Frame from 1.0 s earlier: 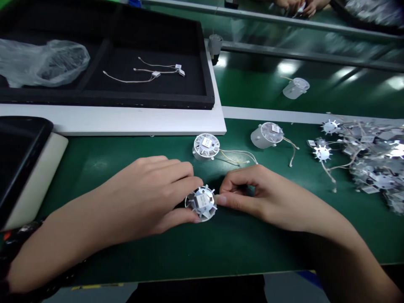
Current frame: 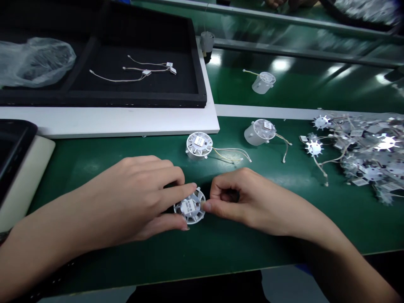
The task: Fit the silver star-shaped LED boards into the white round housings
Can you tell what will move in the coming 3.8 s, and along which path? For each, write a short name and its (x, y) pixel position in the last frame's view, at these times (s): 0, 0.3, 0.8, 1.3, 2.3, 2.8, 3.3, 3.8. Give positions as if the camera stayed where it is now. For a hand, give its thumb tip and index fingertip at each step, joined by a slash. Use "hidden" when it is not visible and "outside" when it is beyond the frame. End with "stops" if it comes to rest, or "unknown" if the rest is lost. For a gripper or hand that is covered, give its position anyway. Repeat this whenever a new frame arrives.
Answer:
silver star-shaped LED board: (190, 205) (191, 205) (192, 204) (192, 204) (194, 202) (203, 185) (208, 181) (213, 174)
white round housing: (189, 205) (190, 206) (192, 204) (193, 204) (193, 201) (202, 187) (207, 183) (211, 175)
white round housing with LED board: (261, 131) (261, 131) (261, 131) (261, 131) (262, 130) (226, 146) hidden hidden
left hand: (179, 217)/(190, 197) (177, 218)/(192, 199) (197, 217)/(206, 200) (197, 225)/(205, 191) (184, 213)/(219, 191) (192, 197)/(198, 134) (169, 169)/(181, 146) (173, 170)/(179, 164)
right hand: (202, 206)/(223, 216) (204, 204)/(219, 212) (211, 205)/(222, 213) (213, 204)/(212, 212) (251, 132)/(260, 109) (211, 164)/(220, 120) (205, 213)/(188, 141) (222, 190)/(188, 146)

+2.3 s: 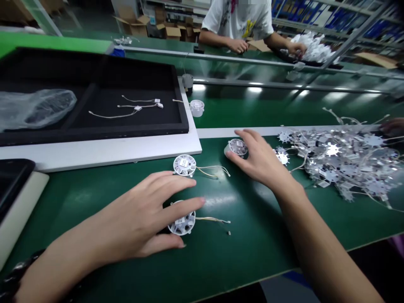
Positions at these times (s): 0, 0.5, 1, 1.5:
silver star-shaped LED board: (182, 221) (190, 203) (195, 199) (198, 192)
white round housing: (181, 220) (190, 205) (194, 201) (197, 193)
white round housing with LED board: (184, 166) (183, 167) (183, 174) (184, 170)
white round housing with LED board: (237, 149) (206, 166) hidden hidden
left hand: (174, 234)/(201, 206) (182, 217)/(182, 159) (159, 192)/(169, 169) (163, 192)/(167, 186)
right hand: (227, 151)/(233, 132) (195, 183)/(200, 145) (194, 231)/(175, 164) (208, 206)/(176, 168)

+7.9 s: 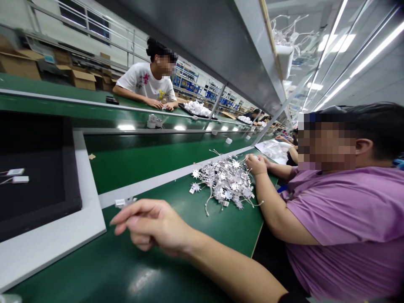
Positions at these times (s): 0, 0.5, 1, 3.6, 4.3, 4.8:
silver star-shaped LED board: (128, 203) (121, 214) (111, 231) outside outside outside

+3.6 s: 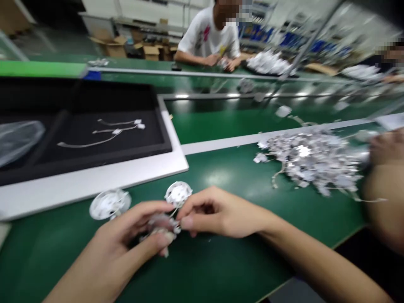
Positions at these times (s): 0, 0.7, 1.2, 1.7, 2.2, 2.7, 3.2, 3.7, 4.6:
silver star-shaped LED board: (163, 226) (166, 227) (165, 230) (155, 221) (169, 237) (169, 226) (188, 185) (178, 200) (185, 194)
white round housing: (179, 194) (179, 194) (179, 194) (179, 194) (179, 194) (179, 194) (179, 194) (179, 194) (169, 226)
left hand: (168, 229)/(167, 211) (166, 220)/(169, 206) (168, 218)/(160, 219) (161, 199)/(159, 215) (165, 221)/(161, 222) (169, 216)/(170, 208) (166, 214)/(168, 205) (170, 238)/(160, 239) (173, 250)/(178, 206)
right hand: (179, 229)/(180, 236) (174, 231)/(182, 235) (176, 228)/(171, 232) (172, 218)/(169, 230) (175, 232)/(183, 253) (185, 218)/(181, 231) (188, 190)/(198, 196) (180, 194)/(188, 207) (184, 190)/(197, 200)

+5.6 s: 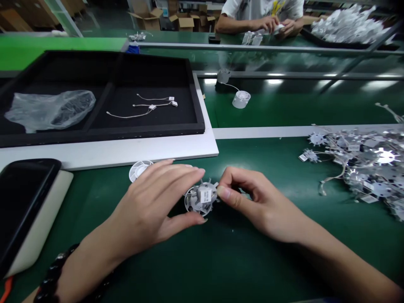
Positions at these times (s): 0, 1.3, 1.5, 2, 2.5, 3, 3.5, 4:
silver star-shaped LED board: (205, 195) (201, 201) (201, 202) (198, 200) (224, 162) stops
white round housing: (198, 200) (199, 202) (200, 201) (198, 201) (224, 165) stops
white round housing: (142, 173) (142, 173) (142, 173) (145, 175) (148, 177) (187, 190) (184, 190) (185, 194)
left hand: (204, 213)/(198, 175) (201, 209)/(205, 189) (198, 208)/(207, 193) (170, 181)/(182, 174) (152, 188)/(161, 170) (192, 199)/(199, 187) (190, 201)/(194, 187) (185, 200)/(193, 200)
right hand: (215, 188)/(228, 203) (213, 195)/(214, 198) (216, 193)/(212, 199) (201, 225)/(193, 181) (219, 177)/(214, 160) (214, 199)/(200, 199) (217, 205)/(206, 205) (221, 182)/(215, 184)

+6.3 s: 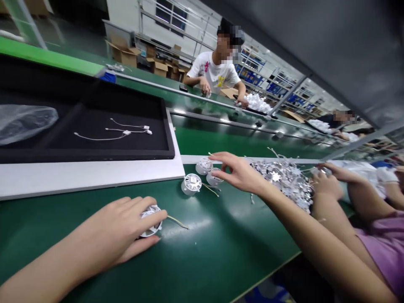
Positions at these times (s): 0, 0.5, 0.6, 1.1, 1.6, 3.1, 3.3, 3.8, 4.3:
silver star-shaped LED board: hidden (247, 167) (247, 167) (247, 166) (164, 218) (155, 200) (154, 198) (154, 210) (153, 205)
left hand: (151, 229)/(162, 221) (163, 234)/(176, 217) (162, 237)/(175, 220) (162, 232)/(173, 217) (169, 238)/(177, 186) (156, 200)/(157, 191) (155, 198)/(156, 189) (158, 211)/(156, 200) (156, 199)/(156, 198)
right hand: (215, 168)/(210, 158) (251, 177)/(249, 176) (251, 175)/(253, 176) (251, 167)/(251, 170) (174, 215)/(173, 220) (164, 200)/(160, 202) (164, 197)/(161, 204) (151, 210)/(168, 211) (160, 199)/(164, 209)

